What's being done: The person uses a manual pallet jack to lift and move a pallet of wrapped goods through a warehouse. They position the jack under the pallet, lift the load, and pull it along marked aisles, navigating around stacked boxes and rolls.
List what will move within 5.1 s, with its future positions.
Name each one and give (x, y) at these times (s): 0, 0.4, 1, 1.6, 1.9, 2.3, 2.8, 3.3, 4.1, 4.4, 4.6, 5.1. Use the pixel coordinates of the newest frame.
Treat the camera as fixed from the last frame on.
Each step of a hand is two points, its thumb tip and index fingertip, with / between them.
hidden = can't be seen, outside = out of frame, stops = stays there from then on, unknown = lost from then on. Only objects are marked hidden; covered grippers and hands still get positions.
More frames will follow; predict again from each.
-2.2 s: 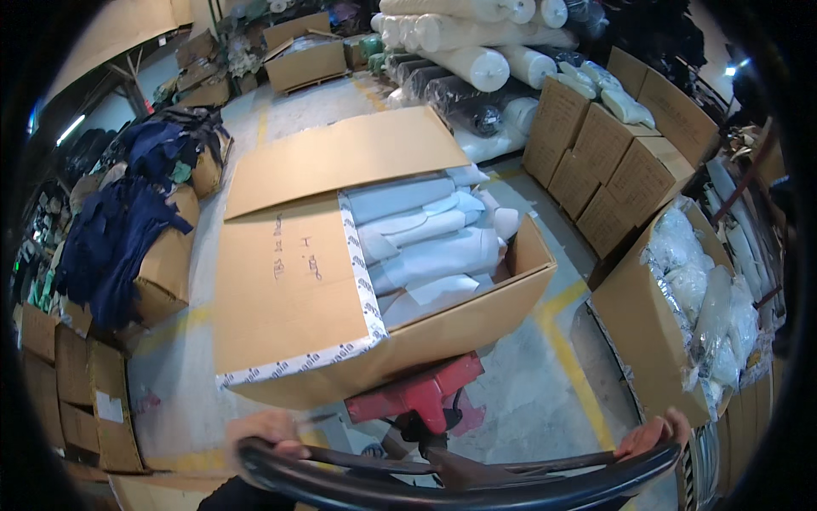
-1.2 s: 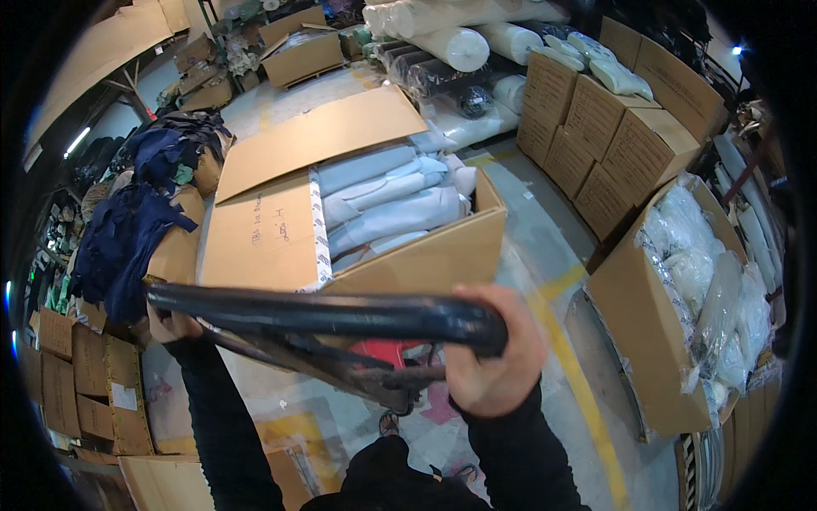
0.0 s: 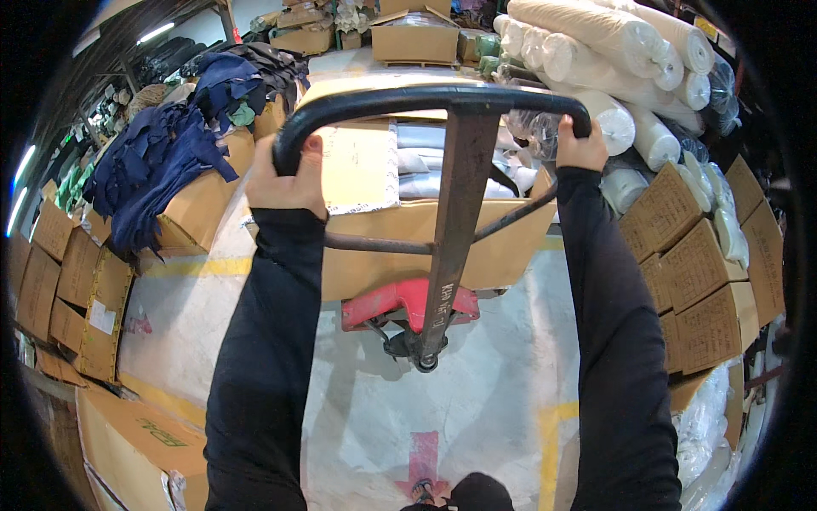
red manual pallet jack: (414, 299) (414, 175) (347, 99) (350, 67) (365, 52) (380, 39) (411, 38) (418, 25) (403, 31) (396, 37) (398, 39) (411, 41)
large cardboard box of pale blue rolls: (396, 192) (408, 109) (352, 61) (366, 38) (378, 31) (384, 20) (408, 21) (410, 11) (407, 59) stops
left hand: (311, 139)/(294, 143) (284, 80)/(276, 90) (278, 52)/(273, 55) (297, 35)/(294, 37) (334, 28)/(334, 30) (379, 18)/(378, 18) (404, 13)/(402, 13) (398, 31)/(397, 30) (400, 45)/(398, 45) (378, 62)/(377, 63) (379, 64)/(377, 65) (379, 75)/(376, 75)
right hand: (565, 116)/(581, 121) (463, 58)/(475, 60) (394, 33)/(401, 34) (373, 24)/(379, 25) (388, 24)/(392, 23) (433, 19)/(435, 21) (456, 17)/(459, 18) (453, 33)/(453, 34) (419, 48)/(427, 49) (395, 62)/(404, 67) (399, 63)/(406, 69) (401, 74)/(402, 76)

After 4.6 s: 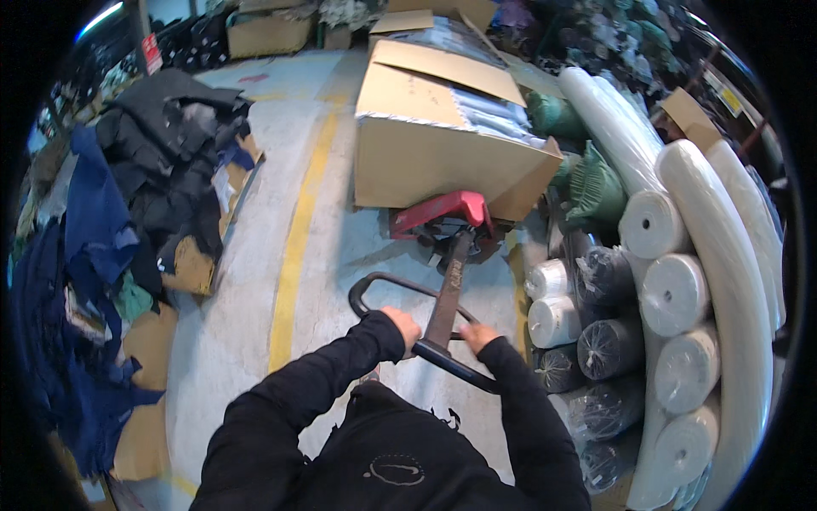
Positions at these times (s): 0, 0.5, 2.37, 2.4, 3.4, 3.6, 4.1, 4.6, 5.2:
red manual pallet jack: (467, 207) (505, 247) hidden hidden outside outside outside hidden hidden
left hand: (409, 352)/(402, 341) (404, 387)/(395, 370) outside outside unknown
right hand: (459, 328)/(466, 335) (458, 396)/(459, 392) outside outside unknown

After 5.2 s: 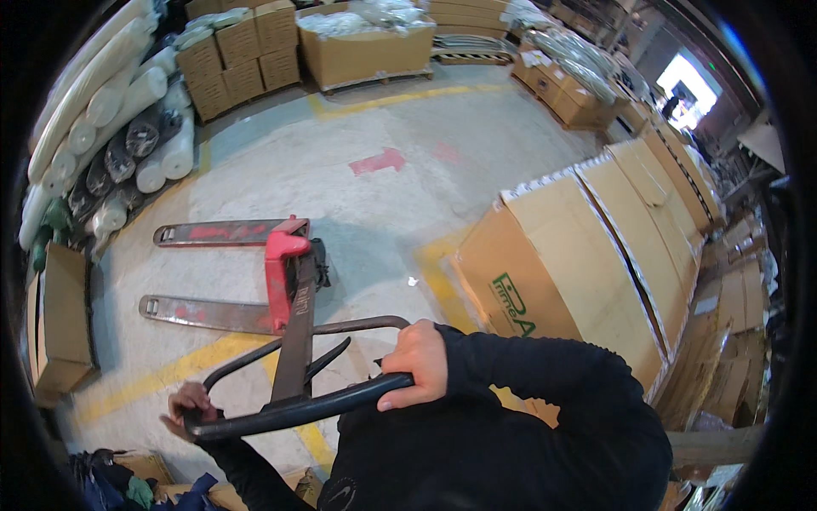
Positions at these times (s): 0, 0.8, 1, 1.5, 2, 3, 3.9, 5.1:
red manual pallet jack: (283, 248) (127, 211) (67, 200) (153, 117) (135, 99) (67, 385) hidden (41, 341)
left hand: (161, 421)/(191, 408) (78, 413)/(132, 382) unknown
right hand: (386, 406)/(410, 375) (432, 123)/(457, 148) outside outside (162, 34)/(171, 30) unknown

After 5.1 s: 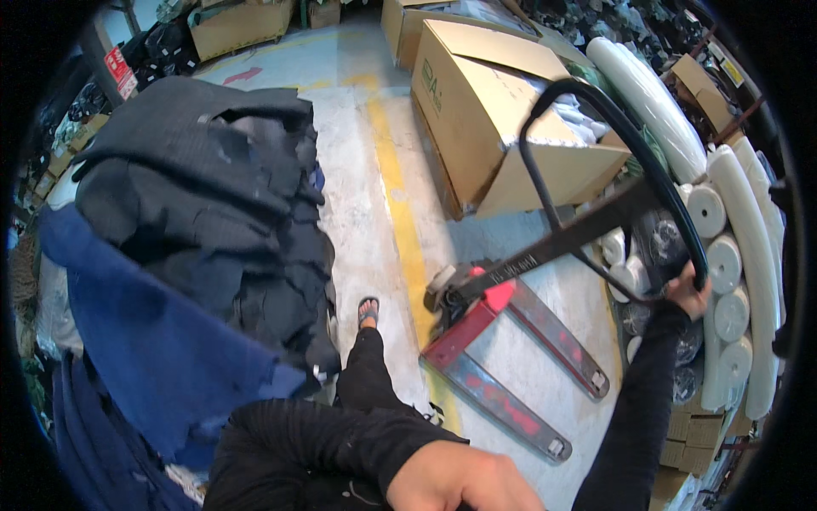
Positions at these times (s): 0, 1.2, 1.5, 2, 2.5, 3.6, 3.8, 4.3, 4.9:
red manual pallet jack: (492, 294) (517, 196) (548, 201) (561, 136) (597, 168) (674, 240) (681, 259) (677, 352) (659, 453)
left hand: outside (567, 105)/(573, 76) (614, 118)/(618, 111) (614, 105)/(617, 106) (624, 109)/(625, 109) (705, 260)/(702, 261) (711, 292)/(707, 290) (714, 382)/(708, 382) (687, 477)/(685, 474)
right hand: (691, 267)/(695, 268) (602, 166)/(605, 167) (677, 279)/(679, 283) (672, 239)/(674, 247) (684, 214)/(686, 218) (693, 244)/(697, 249) (700, 276)/(702, 279) (708, 396)/(702, 402) outside

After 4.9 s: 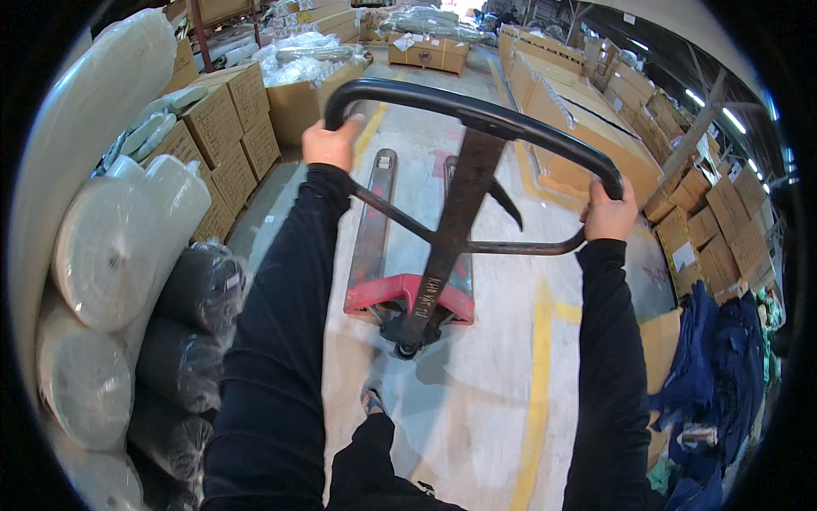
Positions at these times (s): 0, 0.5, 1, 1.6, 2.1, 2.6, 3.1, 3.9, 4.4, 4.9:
red manual pallet jack: (410, 293) (431, 148) (442, 85) (422, 56) (428, 42) (417, 36) (413, 26) (421, 22) stops
left hand: (359, 117)/(351, 129) (415, 61)/(407, 66) (414, 37)/(409, 40) (408, 22)/(404, 26) (404, 18)/(401, 22) (409, 10)/(405, 13) (399, 8)/(397, 10) (406, 6)/(404, 9) (419, 7)/(418, 9) (396, 22)/(396, 23)
right hand: (594, 180)/(599, 178) (555, 88)/(564, 93) (511, 51)/(516, 52) (480, 30)/(484, 31) (465, 22)/(469, 23) (455, 14)/(458, 14) (442, 10)/(446, 10) (444, 8)/(446, 8) (453, 8)/(455, 8) (431, 24)/(432, 25)

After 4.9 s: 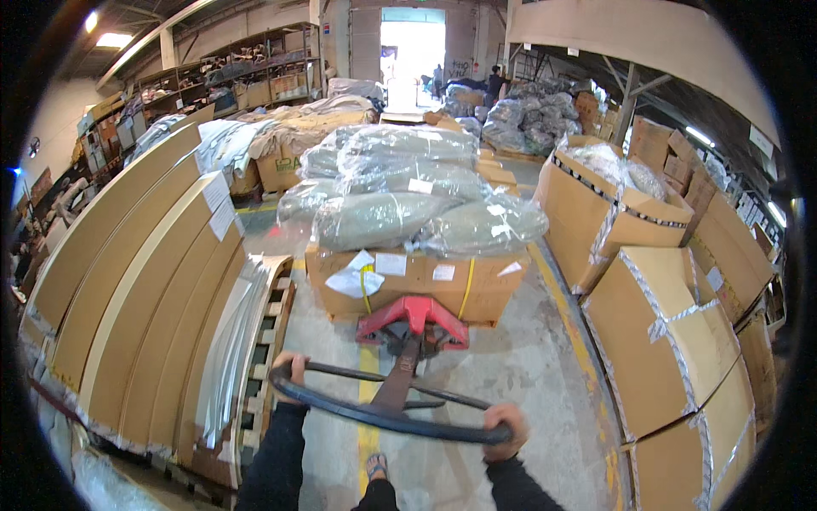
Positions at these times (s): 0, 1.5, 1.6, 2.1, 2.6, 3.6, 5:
red manual pallet jack: (415, 313) (379, 326) (392, 325) (416, 341) (411, 348) (405, 343) (397, 342)
pallet with carton of plastic-wrapped gray rolls: (411, 224) (368, 227) (384, 226) (414, 235) (410, 241) (403, 234) (388, 233)
left hand: (300, 358)/(301, 361) (375, 468)/(363, 451) outside/(369, 502) (380, 452)/(364, 434) (375, 462)/(365, 449) (373, 485)/(364, 477) (379, 469)/(358, 453)
right hand: (489, 419)/(493, 422) (493, 468)/(500, 462) (475, 509)/(483, 505) (486, 448)/(491, 439) (477, 465)/(478, 455) (470, 492)/(475, 481) (471, 464)/(481, 459)

